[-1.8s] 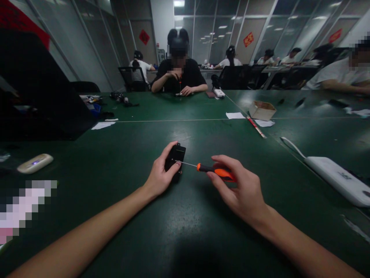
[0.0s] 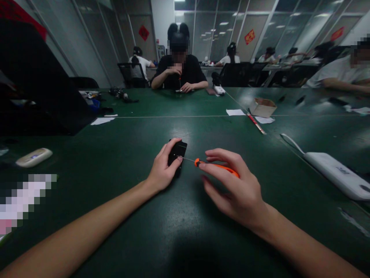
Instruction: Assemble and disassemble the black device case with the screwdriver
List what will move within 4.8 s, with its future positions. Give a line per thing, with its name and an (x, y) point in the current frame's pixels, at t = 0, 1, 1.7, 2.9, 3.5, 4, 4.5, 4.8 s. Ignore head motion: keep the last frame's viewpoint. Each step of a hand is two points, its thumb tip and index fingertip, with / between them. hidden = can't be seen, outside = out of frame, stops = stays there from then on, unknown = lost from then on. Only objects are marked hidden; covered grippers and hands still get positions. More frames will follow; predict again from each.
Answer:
orange and black screwdriver: (203, 164) (205, 165) (209, 158) (223, 159) (222, 159) (218, 158) stops
black device case with green circuit board: (177, 154) (178, 154) (174, 153) (179, 163) (180, 165) stops
flat black case lid: (179, 154) (179, 155) (174, 153) (180, 161) (180, 162) stops
left hand: (180, 158)/(181, 139) (181, 158)/(182, 140) (179, 154)/(172, 138) (184, 164)/(183, 154) (185, 167)/(183, 158) (187, 173)/(186, 160) stops
right hand: (211, 177)/(199, 166) (210, 173)/(203, 162) (214, 163)/(217, 147) (227, 147)/(228, 147) (226, 144)/(228, 146) (222, 145)/(222, 154) (222, 146)/(223, 156) (223, 153)/(225, 159)

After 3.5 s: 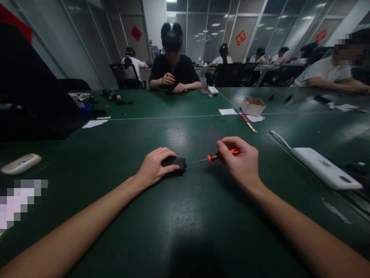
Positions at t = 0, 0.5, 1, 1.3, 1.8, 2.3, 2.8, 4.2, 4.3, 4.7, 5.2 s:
orange and black screwdriver: (213, 158) (210, 157) (210, 157) (210, 159) (207, 159) (206, 159) (198, 163) (190, 164) (191, 161) (194, 155) (195, 155)
black device case with green circuit board: (174, 164) (174, 165) (174, 165) (175, 166) (174, 167) (173, 166) (168, 169) (174, 176) stops
flat black case lid: (174, 162) (174, 163) (175, 163) (175, 165) (174, 165) (174, 165) (169, 166) (172, 170) (169, 167) (141, 148) (150, 149)
left hand: (179, 166)/(177, 158) (181, 173)/(180, 159) (182, 174)/(182, 160) (181, 175)/(181, 160) (181, 176)/(179, 163) (180, 175)/(178, 165) (174, 176)/(174, 160) (177, 178)/(175, 164) (173, 171)/(171, 160) (141, 141)/(151, 143) (157, 151)/(158, 147)
right hand: (217, 142)/(219, 144) (214, 144)/(215, 152) (214, 145)/(215, 155) (214, 151)/(216, 157) (210, 147)/(212, 156) (211, 148)/(213, 156) (198, 166)/(199, 165) (193, 169)/(191, 165) (194, 165)/(194, 163) (196, 159)/(200, 158) (196, 158)/(199, 157)

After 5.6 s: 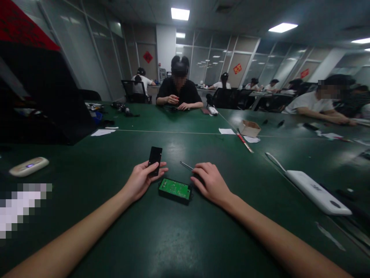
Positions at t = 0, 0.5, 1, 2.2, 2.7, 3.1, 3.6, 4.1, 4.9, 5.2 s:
orange and black screwdriver: (192, 169) (183, 169) stops
black device case with green circuit board: (175, 191) (178, 187) (197, 179) (190, 175) (188, 176) (185, 176) (185, 181) (190, 183) (190, 179) (191, 178)
flat black case lid: (154, 161) (158, 162) (173, 175) (173, 176) (176, 175) (177, 177) (178, 180) (189, 183) (190, 179) (191, 177)
left hand: (160, 164)/(162, 161) (157, 160)/(167, 164) (171, 176)/(180, 172) (174, 181)/(182, 178) (179, 184)/(183, 176) (181, 187)/(180, 172) (184, 193)/(185, 171) (181, 195)/(185, 172) (181, 197)/(180, 169) (182, 194)/(181, 169)
right hand: (192, 178)/(192, 173) (179, 198)/(183, 179) (201, 167)/(189, 169) (193, 181)/(193, 160) (187, 186)/(196, 159) (185, 187)/(193, 160) (180, 188)/(183, 169) (193, 178)/(189, 168) stops

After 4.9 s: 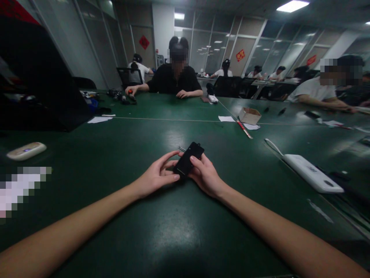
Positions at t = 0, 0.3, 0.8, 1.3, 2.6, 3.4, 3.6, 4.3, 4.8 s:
orange and black screwdriver: (182, 149) (182, 149) (182, 149) (182, 149) (182, 149) (182, 149) (182, 149) (182, 149) (193, 157)
black device case with green circuit board: (189, 161) (190, 159) (185, 161) (178, 160) (175, 166) (169, 162) (178, 154) (173, 159) (156, 144)
flat black case lid: (189, 160) (190, 158) (185, 161) (178, 161) (175, 166) (169, 162) (179, 154) (173, 159) (157, 144)
left hand: (180, 176)/(179, 152) (180, 174)/(180, 153) (174, 160)/(175, 149) (166, 153)/(170, 146) (171, 157)/(170, 147) (178, 161)/(169, 145) (185, 172)/(180, 152) (183, 178)/(181, 163) (166, 155)/(165, 148)
right hand: (190, 157)/(189, 152) (191, 156)/(191, 150) (195, 152)/(193, 148) (187, 159)/(183, 154) (179, 169)/(172, 163) (175, 173)/(170, 165) (179, 164)/(173, 160) (176, 169)/(171, 164) (196, 161)/(197, 158)

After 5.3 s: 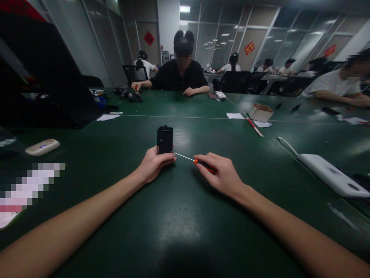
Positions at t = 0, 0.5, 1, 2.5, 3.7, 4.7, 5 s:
orange and black screwdriver: (197, 161) (197, 166) (192, 166) (198, 166) (198, 166) (195, 169) (195, 169)
left hand: (176, 154)/(173, 147) (176, 155)/(169, 153) (178, 159)/(171, 157) (175, 156)/(167, 153) stops
right hand: (199, 165)/(193, 158) (196, 169)/(188, 164) (198, 176)/(188, 166) (196, 165)/(192, 168) (195, 170)/(191, 162) (193, 168)/(187, 166) (192, 170)/(188, 167)

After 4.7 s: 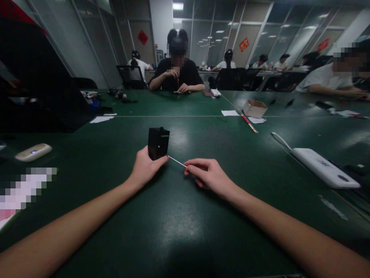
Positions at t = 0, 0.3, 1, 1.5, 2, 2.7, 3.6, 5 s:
orange and black screwdriver: (187, 168) (187, 168) (188, 170) (189, 168) (193, 160) (189, 163) (186, 167) (187, 168)
flat black case lid: (162, 145) (162, 144) (162, 146) (162, 145) (161, 144) (155, 145) (163, 151) (165, 151)
left hand: (169, 155)/(162, 154) (169, 155)/(161, 154) (169, 156)/(161, 154) (170, 155)/(161, 154) (170, 155)/(162, 152) (159, 142)/(164, 145) (168, 151)/(163, 137) (168, 152)/(161, 138)
right hand: (187, 166)/(181, 165) (185, 168)/(182, 166) (187, 164)/(182, 167) (187, 169)/(182, 166) (190, 163)/(185, 158) (189, 166)/(183, 160) (187, 171)/(179, 164) (188, 168)/(181, 164)

